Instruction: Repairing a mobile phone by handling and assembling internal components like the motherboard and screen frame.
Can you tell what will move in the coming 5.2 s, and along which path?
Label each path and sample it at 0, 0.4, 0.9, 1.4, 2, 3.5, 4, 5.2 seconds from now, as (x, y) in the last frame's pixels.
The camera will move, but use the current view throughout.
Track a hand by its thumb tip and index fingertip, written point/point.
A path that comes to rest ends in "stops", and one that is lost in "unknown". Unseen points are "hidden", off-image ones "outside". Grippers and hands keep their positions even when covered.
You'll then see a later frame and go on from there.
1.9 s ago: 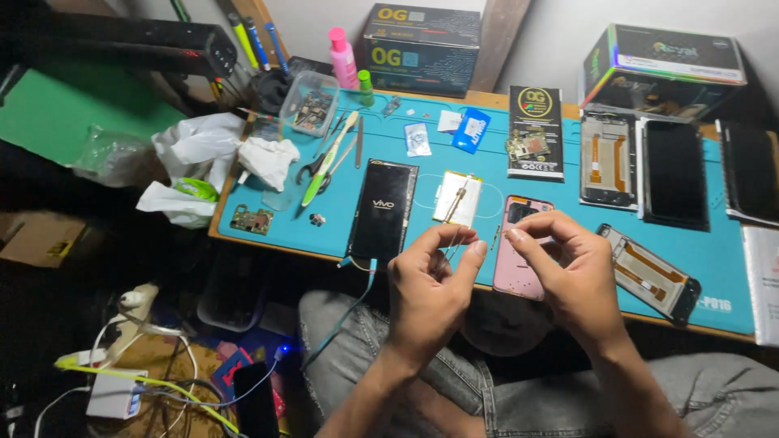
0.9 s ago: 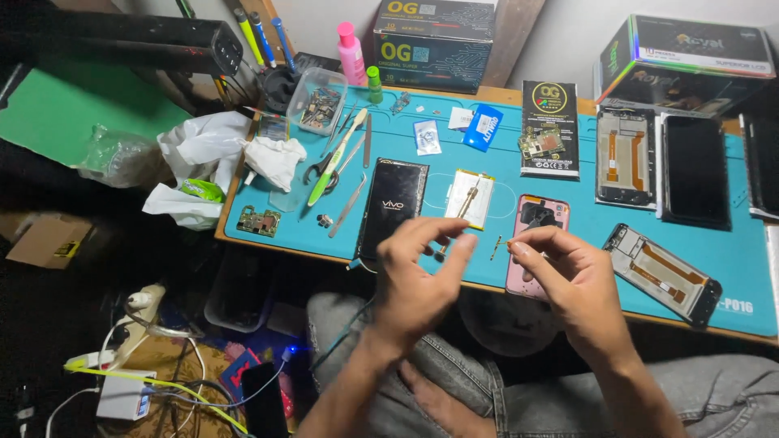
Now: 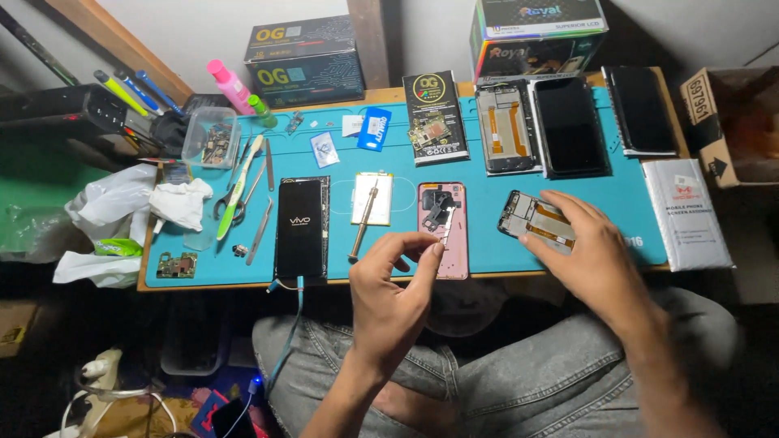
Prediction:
phone screen frame with orange flex cables: (543, 226) (544, 224) (513, 254) (489, 262) (487, 263) (487, 262) (487, 263) (503, 258)
small thin button flex strip: (448, 226) (461, 244) (480, 240) (466, 245) (463, 242) hidden hidden hidden
left hand: (437, 252)/(440, 245) (457, 259)/(460, 254) (476, 254)/(478, 249) (464, 250)/(463, 251) (461, 247)/(460, 248) (467, 254)/(467, 256) (465, 255)/(466, 257) (474, 277)/(475, 247)
right hand: (529, 243)/(547, 195) (537, 251)/(553, 192) (520, 242)/(507, 215) (479, 249)/(489, 221) (476, 252)/(488, 223) (475, 253)/(487, 235) (472, 256)/(488, 237) (501, 251)/(507, 227)

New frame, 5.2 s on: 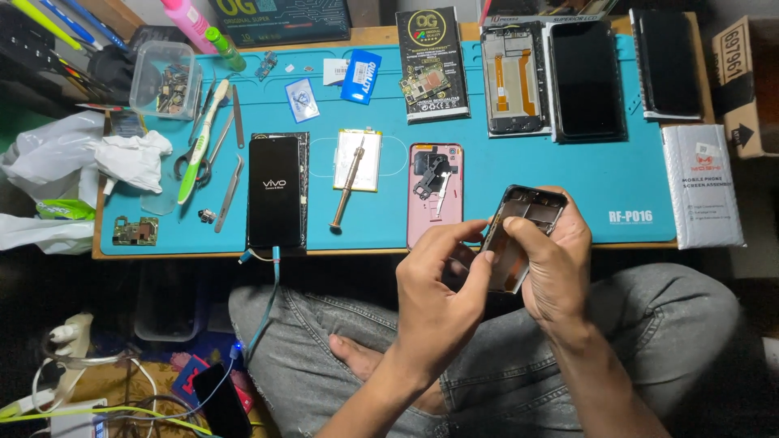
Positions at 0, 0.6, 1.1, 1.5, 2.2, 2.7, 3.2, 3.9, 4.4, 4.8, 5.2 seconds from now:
phone screen frame with orange flex cables: (520, 237) (505, 233) (504, 234) (505, 233) (504, 207) (503, 204) (505, 206) (509, 226) (494, 221) (483, 217) (487, 214)
left hand: (485, 259)/(488, 224) (482, 228)/(478, 199) (483, 221)/(480, 206) (477, 223)/(476, 205) (477, 195)/(475, 178) (475, 190)/(478, 173) (475, 193)/(477, 177) (466, 214)/(478, 183) (470, 229)/(462, 186) (461, 227)/(443, 183) (463, 228)/(449, 184)
right hand: (514, 225)/(524, 196) (490, 225)/(506, 188) (485, 230)/(503, 192) (487, 232)/(501, 193) (495, 205)/(501, 159) (494, 201)/(502, 155) (496, 205)/(502, 154) (517, 202)/(503, 147) (523, 206)/(492, 164) (546, 190)/(568, 158) (488, 216)/(483, 157)

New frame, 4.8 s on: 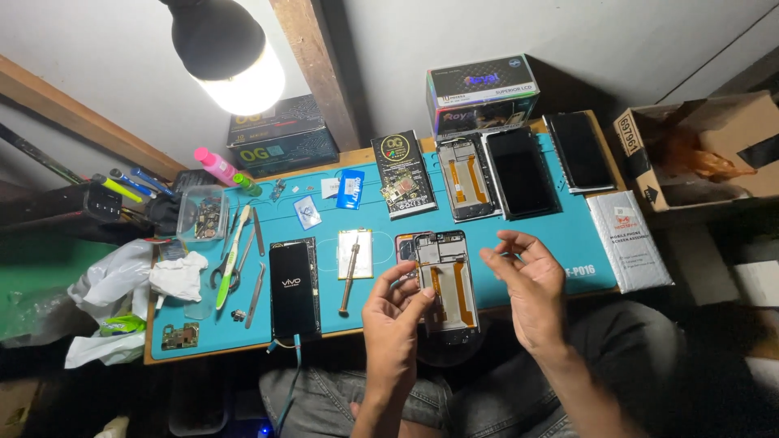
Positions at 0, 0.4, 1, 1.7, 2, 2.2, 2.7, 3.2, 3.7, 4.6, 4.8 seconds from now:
phone screen frame with orange flex cables: (447, 286) (448, 283) (438, 292) (459, 293) stops
left hand: (431, 295)/(414, 264) (432, 296)/(419, 264) (416, 283)/(414, 279) (427, 285)/(433, 273) (436, 289)/(437, 274) stops
right hand: (486, 261)/(498, 236) (447, 285)/(438, 243) (441, 298)/(435, 257) (444, 278)/(443, 245) (443, 276)/(445, 250) (438, 277)/(443, 251) (442, 279)/(448, 253) (439, 284)/(446, 254) (438, 283)/(444, 254) (440, 280)/(446, 254) (434, 283)/(440, 255)

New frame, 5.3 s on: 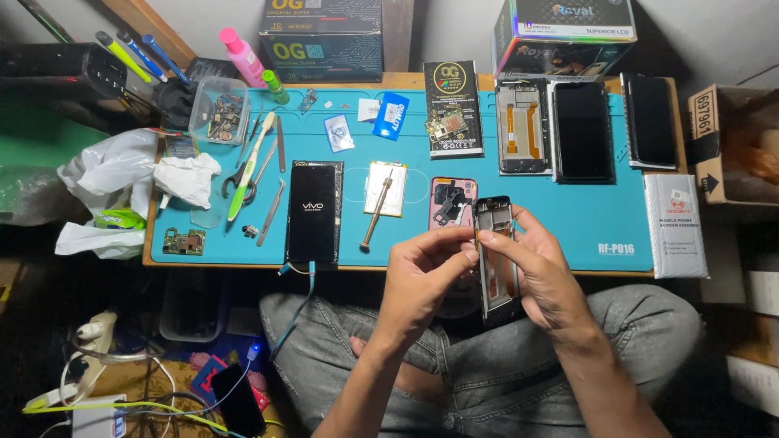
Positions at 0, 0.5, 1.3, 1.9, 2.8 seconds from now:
phone screen frame with orange flex cables: (498, 260) (498, 259) (496, 258) (495, 259) (472, 251)
left hand: (480, 255)/(474, 231) (477, 255)/(473, 232) (475, 258)/(472, 233) (472, 252)/(472, 234) (400, 264)/(403, 248)
right hand: (481, 234)/(485, 208) (482, 232)/(485, 208) (478, 236)/(487, 208) (473, 237)/(485, 206) (468, 231)/(453, 200)

